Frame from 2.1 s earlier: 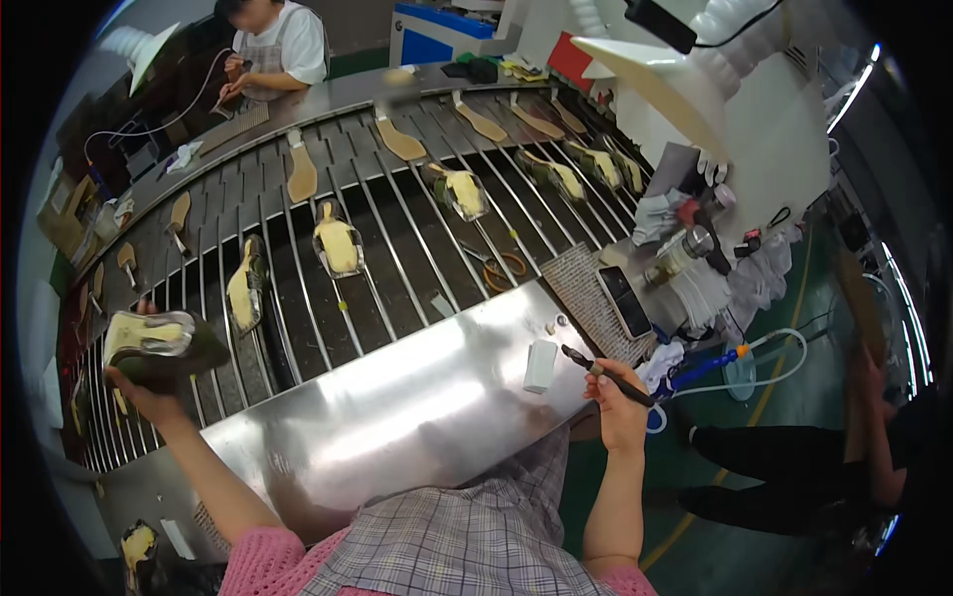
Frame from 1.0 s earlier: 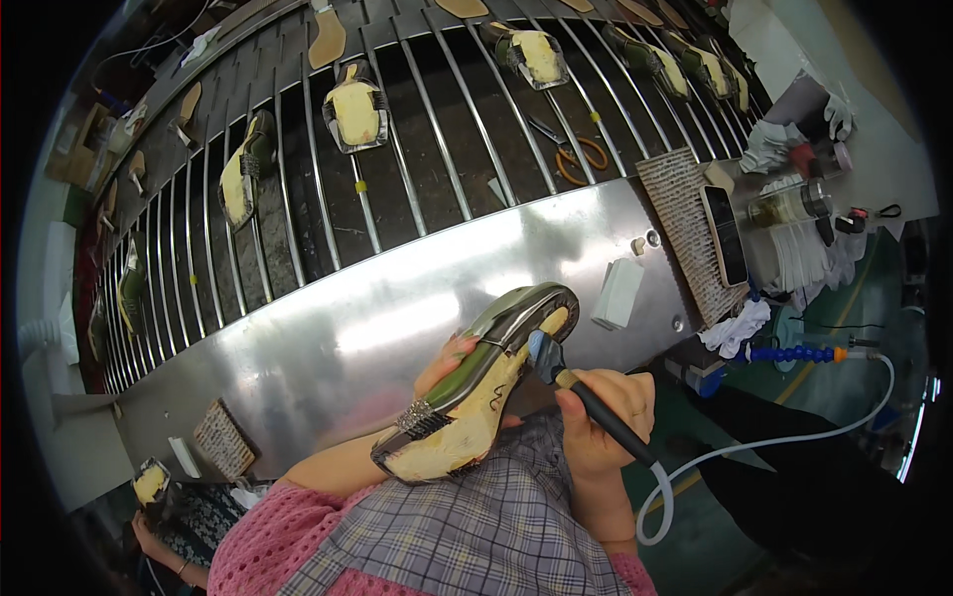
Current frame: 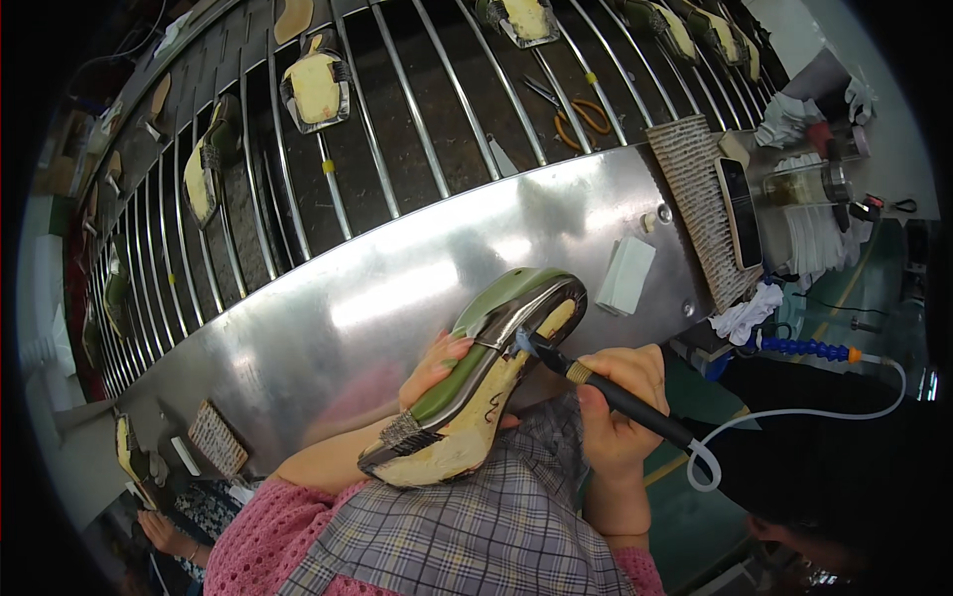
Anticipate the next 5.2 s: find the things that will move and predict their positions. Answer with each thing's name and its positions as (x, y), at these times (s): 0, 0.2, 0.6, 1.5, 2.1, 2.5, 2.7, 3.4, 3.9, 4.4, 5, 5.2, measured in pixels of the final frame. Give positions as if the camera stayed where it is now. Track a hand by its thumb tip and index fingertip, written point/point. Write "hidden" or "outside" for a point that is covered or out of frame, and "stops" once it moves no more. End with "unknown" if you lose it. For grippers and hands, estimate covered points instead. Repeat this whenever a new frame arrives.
green shoe on a last: (476, 380) (477, 379) (481, 380) (501, 378) (532, 377) (537, 378) (550, 376) (559, 371) (576, 366) (559, 350) (506, 299) (511, 295)
black glue brush with hose: (603, 389) (612, 391) (607, 394) (596, 461) (620, 476) (618, 477) (618, 501) (620, 507) (578, 521) (602, 505) (696, 487) (708, 433)
left hand: (512, 430)/(441, 360) (518, 424)/(447, 360) (527, 421)/(452, 368) (530, 402)/(490, 358) (572, 389)/(536, 320) (567, 376)/(554, 317) (569, 372)/(566, 313) (581, 363)/(575, 299) (596, 365)/(589, 298) (589, 351)/(556, 262) (553, 342)/(537, 262) (465, 287)/(513, 266)
right hand: (565, 384)/(589, 361) (568, 388)/(593, 365) (576, 399)/(587, 381) (553, 467)/(580, 436) (570, 471)/(614, 447) (575, 475)/(614, 452) (564, 506)/(601, 479) (583, 496)/(624, 479) (551, 502)/(578, 495) (561, 500)/(588, 485) (645, 511)/(658, 461) (699, 451)/(694, 398)

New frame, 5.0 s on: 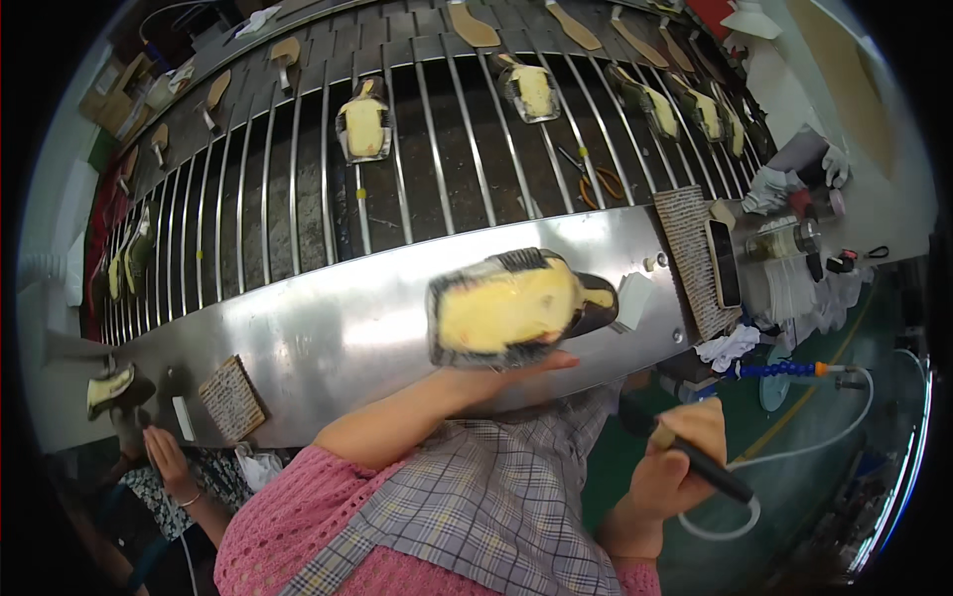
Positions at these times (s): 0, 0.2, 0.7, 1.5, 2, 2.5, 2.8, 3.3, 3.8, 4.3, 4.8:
green shoe on a last: (518, 310) (524, 308) (544, 371) (549, 371) (559, 364) (575, 342) (578, 344) (580, 336) (573, 379) (561, 402) (583, 354)
black glue brush with hose: (682, 448) (687, 405) (641, 437) (671, 431) (677, 422) (629, 449) (610, 471) (613, 470) (631, 439) (658, 412) (696, 395)
left hand: (555, 345)/(544, 284) (489, 292)/(524, 289) (519, 394)/(540, 364) (543, 386)/(532, 367) (562, 367)/(570, 354) (583, 302)/(590, 326) (579, 293)/(595, 313) (576, 276)/(597, 302) (592, 306)/(610, 343) (597, 334)/(609, 363) (576, 317)/(590, 330)
right hand: (639, 468)/(646, 433) (680, 413)/(673, 383) (597, 433)/(641, 407) (620, 434)/(654, 402) (639, 432)/(659, 401) (603, 438)/(632, 420) (580, 462)/(606, 443) (572, 479)/(600, 454) (587, 460)/(590, 435) (649, 407)/(650, 388) (669, 375)/(689, 363)

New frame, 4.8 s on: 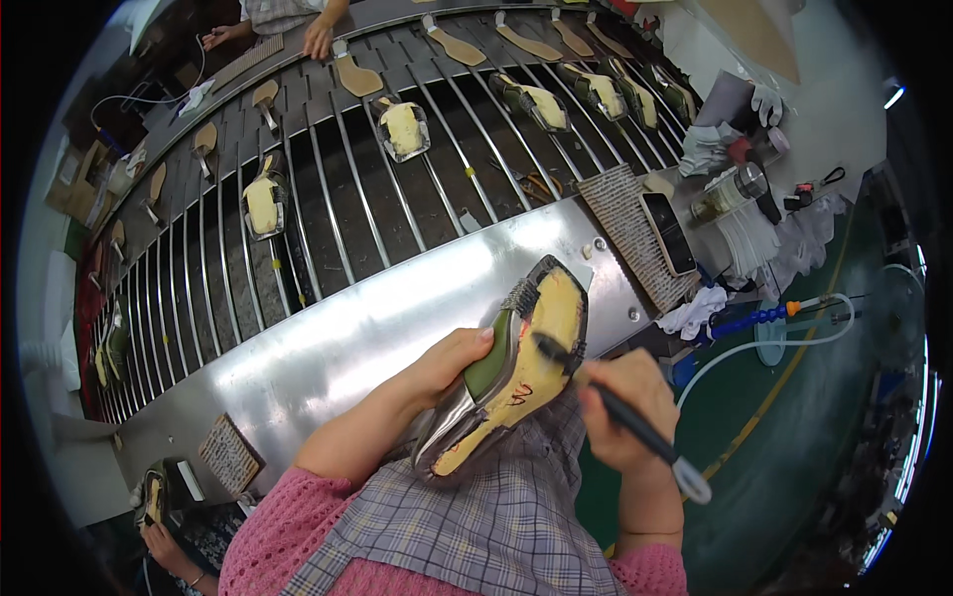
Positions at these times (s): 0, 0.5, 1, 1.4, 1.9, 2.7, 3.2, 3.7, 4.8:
green shoe on a last: (506, 370) (472, 322) (537, 303) (562, 303) (559, 310) (175, 258) (199, 258) stops
green shoe on a last: (264, 201) (264, 201) (264, 201) (264, 201) (264, 201) (264, 201) (271, 200) (240, 182) (513, 331)
black glue brush with hose: (610, 399) (637, 292) (659, 311) (647, 343) (642, 366) (661, 303) (666, 309) (644, 316) (605, 331)
white rectangular strip: hidden (576, 293) (614, 299) (580, 332) (574, 340) (182, 224) (196, 230) (196, 230) hidden
left hand: (486, 336)/(518, 343) (436, 269)/(485, 276) (505, 248)/(558, 264) (525, 257)/(564, 264) (529, 267)/(559, 287) (197, 229)/(183, 242) (326, 200)/(279, 195) (248, 184)/(248, 179) (533, 386)/(486, 333)
right hand: (578, 382)/(593, 368) (630, 277)/(621, 284) (651, 301)/(640, 303) (644, 333)/(628, 336) (599, 360)/(618, 355) (650, 292)/(642, 295) (652, 299)/(646, 305) (623, 312)/(630, 306) (577, 325)/(591, 315)

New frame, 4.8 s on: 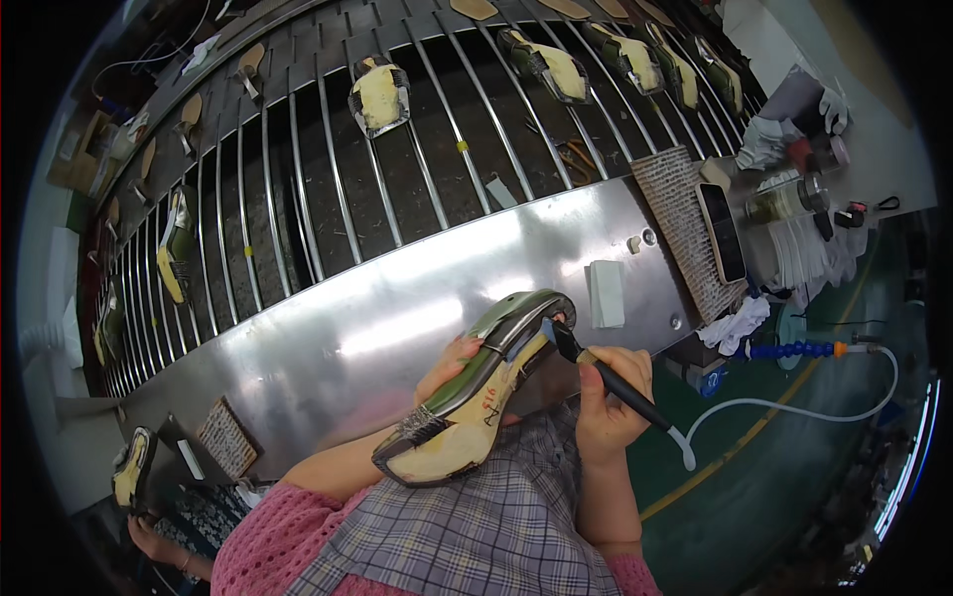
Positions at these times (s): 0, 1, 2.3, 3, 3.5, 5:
green shoe on a last: (474, 390) (492, 382) (511, 398) (542, 404) (548, 402) (463, 329)
black glue brush with hose: (608, 375) (594, 404) (560, 498) (622, 477) (599, 501) (687, 423)
left hand: (515, 419)/(457, 362) (523, 416)/(468, 373) (541, 404)/(513, 353) (558, 379)/(560, 326) (573, 374)/(563, 312) (527, 357)/(518, 292)
right hand: (574, 363)/(594, 353) (557, 406)/(572, 390) (526, 486)/(551, 466) (561, 477)/(603, 453) (565, 476)/(595, 469) (675, 425)/(675, 395)

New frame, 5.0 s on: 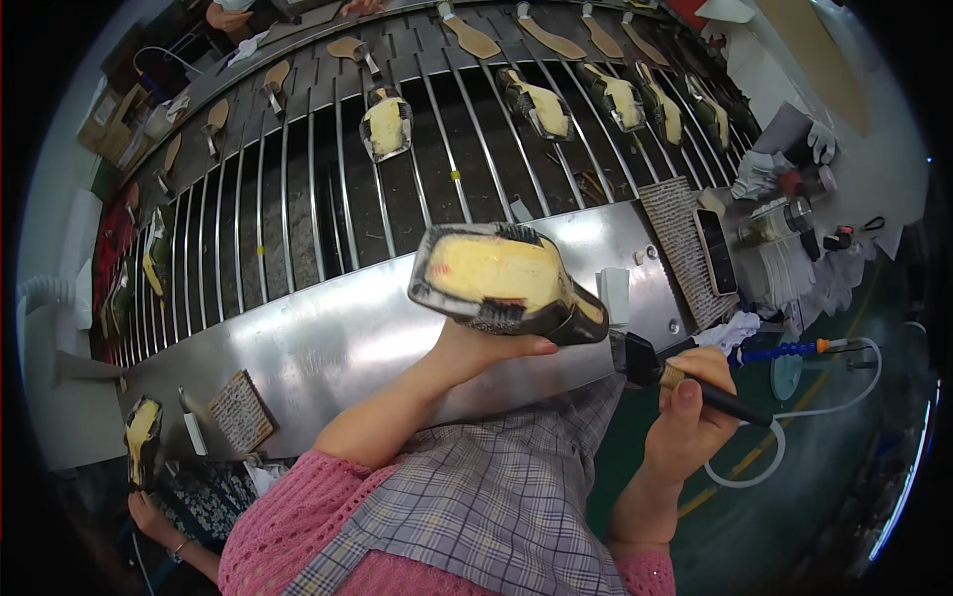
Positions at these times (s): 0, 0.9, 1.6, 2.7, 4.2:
green shoe on a last: (506, 283) (535, 360) (545, 351) (566, 321) (572, 344)
black glue brush with hose: (688, 384) (676, 378) (672, 425) (637, 437) (632, 406)
left hand: (544, 341)/(534, 289) (515, 385)/(538, 354) (545, 369)/(546, 348) (564, 260)/(585, 295) (575, 258)/(608, 294)
right hand: (678, 382)/(675, 364) (632, 373)/(662, 347) (611, 427)/(662, 393) (594, 441)/(632, 407) (581, 422)/(585, 403)

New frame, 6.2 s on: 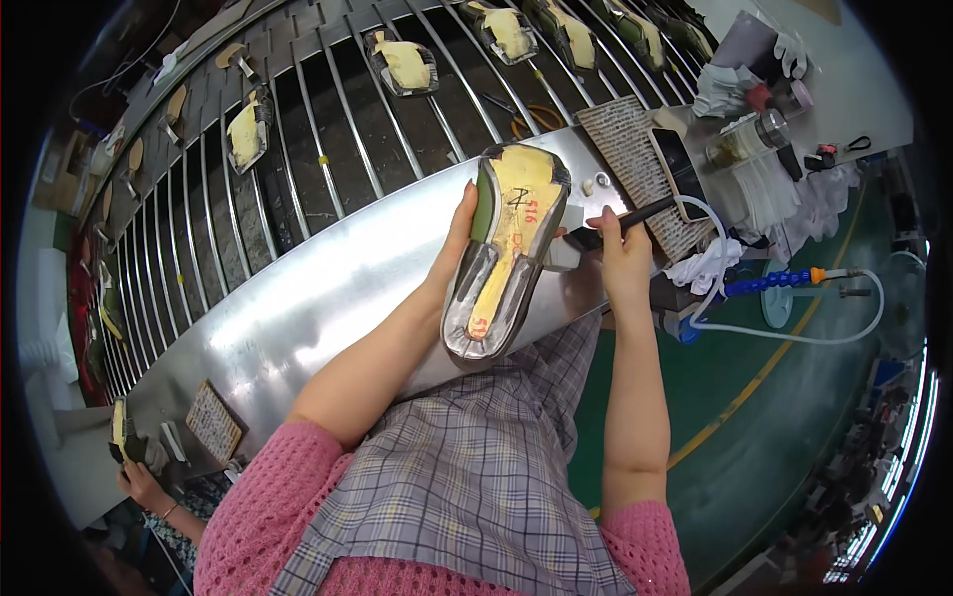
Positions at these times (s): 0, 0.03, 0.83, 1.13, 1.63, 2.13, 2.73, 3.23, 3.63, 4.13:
green shoe on a last: (503, 250) (505, 250) (543, 244) (529, 238) (130, 237) (165, 221) stops
green shoe on a last: (402, 64) (402, 64) (402, 64) (402, 64) (402, 64) (402, 64) (384, 38) (375, 91) (468, 268) (482, 257)
black glue brush with hose: (625, 222) (626, 224) (639, 325) (645, 253) (676, 218) (670, 216) (649, 242) (651, 250) (614, 283) (572, 302)
white rectangular strip: (564, 238) (565, 239) (562, 271) (538, 270) (127, 194) (154, 203) (154, 203) hidden hidden hidden
left hand: (470, 180)/(543, 193) (477, 180)/(548, 194) (495, 182)/(539, 182) (476, 184)/(525, 191) (136, 218)/(126, 216) (230, 170)/(225, 165) (426, 46)/(353, 46) (396, 109)/(377, 94) (510, 342)/(461, 250) (518, 336)/(461, 270)
right hand: (603, 212)/(597, 220) (608, 214)/(601, 221) (589, 305)/(611, 296) (585, 244)/(611, 245) (671, 200)/(654, 206) (664, 201)/(649, 210) (627, 238)/(639, 223) (634, 245)/(636, 245) (589, 278)/(598, 272) (531, 302)/(561, 278)

